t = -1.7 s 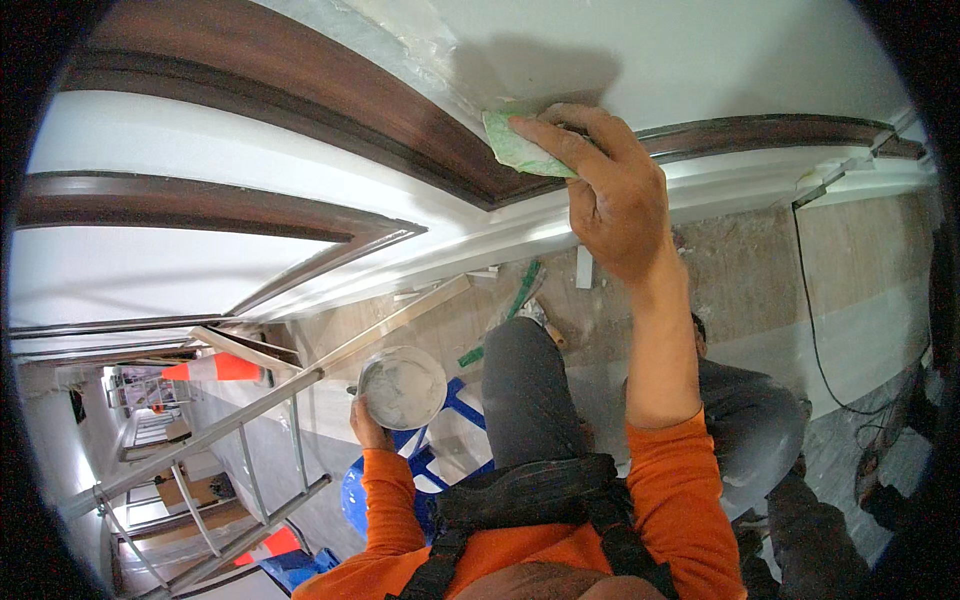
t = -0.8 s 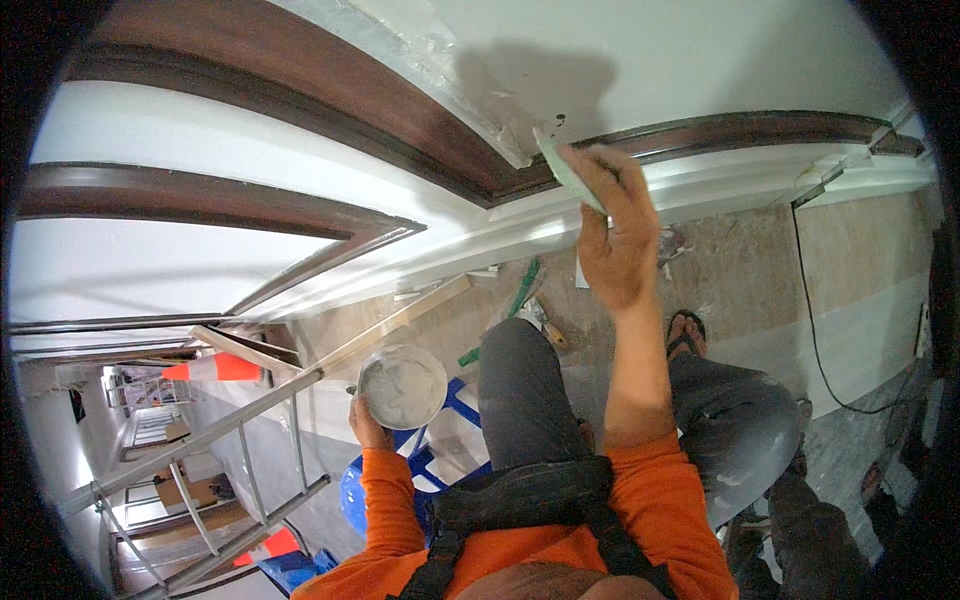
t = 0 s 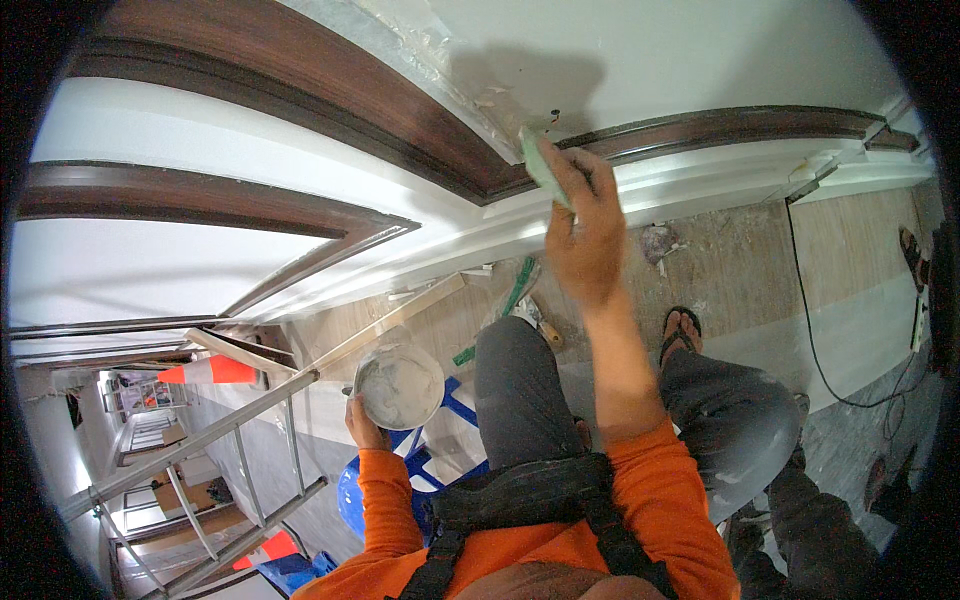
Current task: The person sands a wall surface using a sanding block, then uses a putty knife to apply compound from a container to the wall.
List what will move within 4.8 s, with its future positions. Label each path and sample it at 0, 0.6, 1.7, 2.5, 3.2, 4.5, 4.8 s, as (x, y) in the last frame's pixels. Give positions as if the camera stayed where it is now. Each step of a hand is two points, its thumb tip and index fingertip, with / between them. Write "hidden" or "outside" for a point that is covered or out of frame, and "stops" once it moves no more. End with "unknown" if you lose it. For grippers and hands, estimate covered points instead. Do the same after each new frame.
green plastic putty knife: (543, 168) (516, 116) (571, 179) (568, 162) (544, 160) (556, 162) (575, 154)
right hand: (565, 201)/(541, 147) (575, 143)/(518, 93) (584, 215)/(566, 167) (586, 185)/(575, 155) (540, 210)/(562, 153) (561, 188)/(558, 166) (573, 178)/(564, 158)

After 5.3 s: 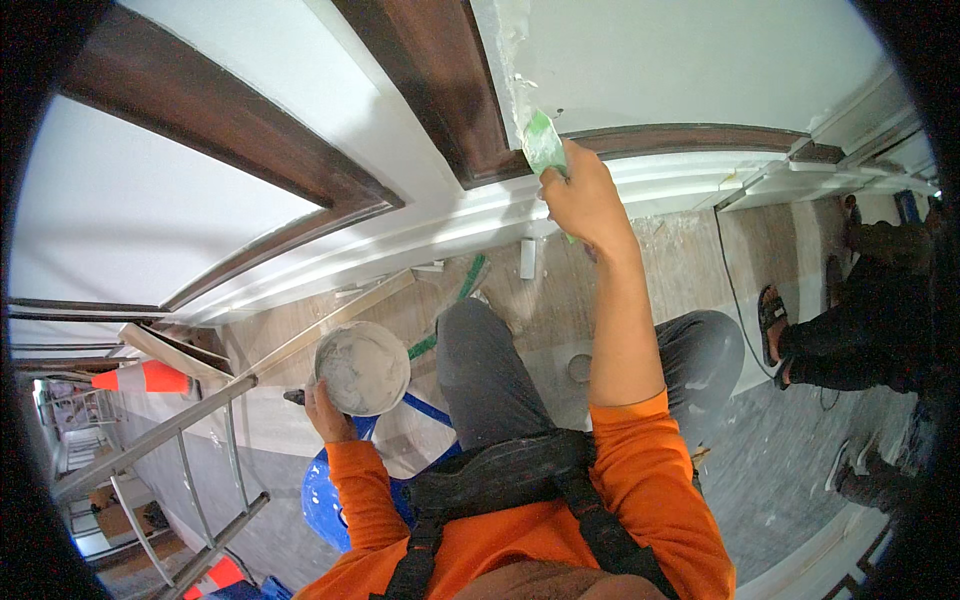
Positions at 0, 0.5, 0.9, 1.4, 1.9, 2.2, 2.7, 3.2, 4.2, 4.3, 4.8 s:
green plastic putty knife: (545, 148) (582, 121) (564, 164) (568, 131) (542, 217) (546, 208) (556, 198) (538, 195) (530, 188) (524, 192) (543, 178)
round container of wall compound: (363, 369) (362, 369) (363, 363) (387, 416) (373, 549) (379, 562) (389, 561) (388, 565) (400, 557) (398, 557) (404, 548)
left hand: (321, 381)/(324, 366) (321, 382)/(324, 366) (320, 376)/(326, 362) (337, 433)/(340, 419) (313, 552)/(320, 532) (323, 581)/(330, 559) (331, 592)/(334, 559) (338, 599)/(335, 559) (349, 593)/(344, 554) (348, 593)/(342, 553) (352, 584)/(347, 546)
right hand: (547, 173)/(547, 161) (568, 137)/(561, 117) (567, 159)/(558, 148) (575, 122)/(560, 112) (555, 212)/(555, 205) (544, 206)/(547, 202) (553, 202)/(555, 198) (538, 211)/(543, 198) (531, 206)/(532, 177) (525, 208)/(526, 177) (540, 190)/(539, 160)

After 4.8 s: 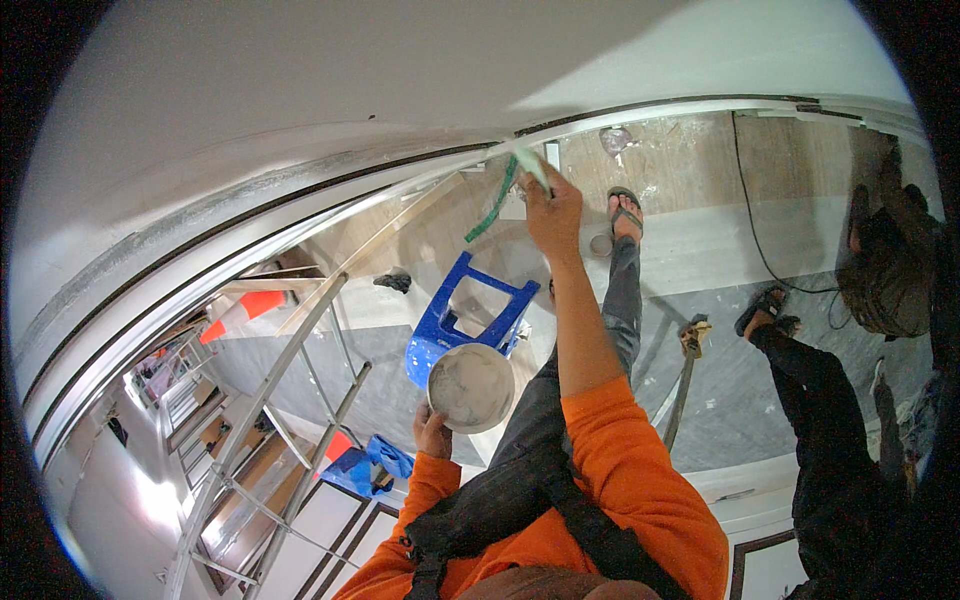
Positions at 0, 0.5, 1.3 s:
green plastic putty knife: (533, 167) (507, 162) (457, 157)
right hand: (531, 177)/(529, 151) (506, 179)/(509, 146) (457, 183)/(468, 141)

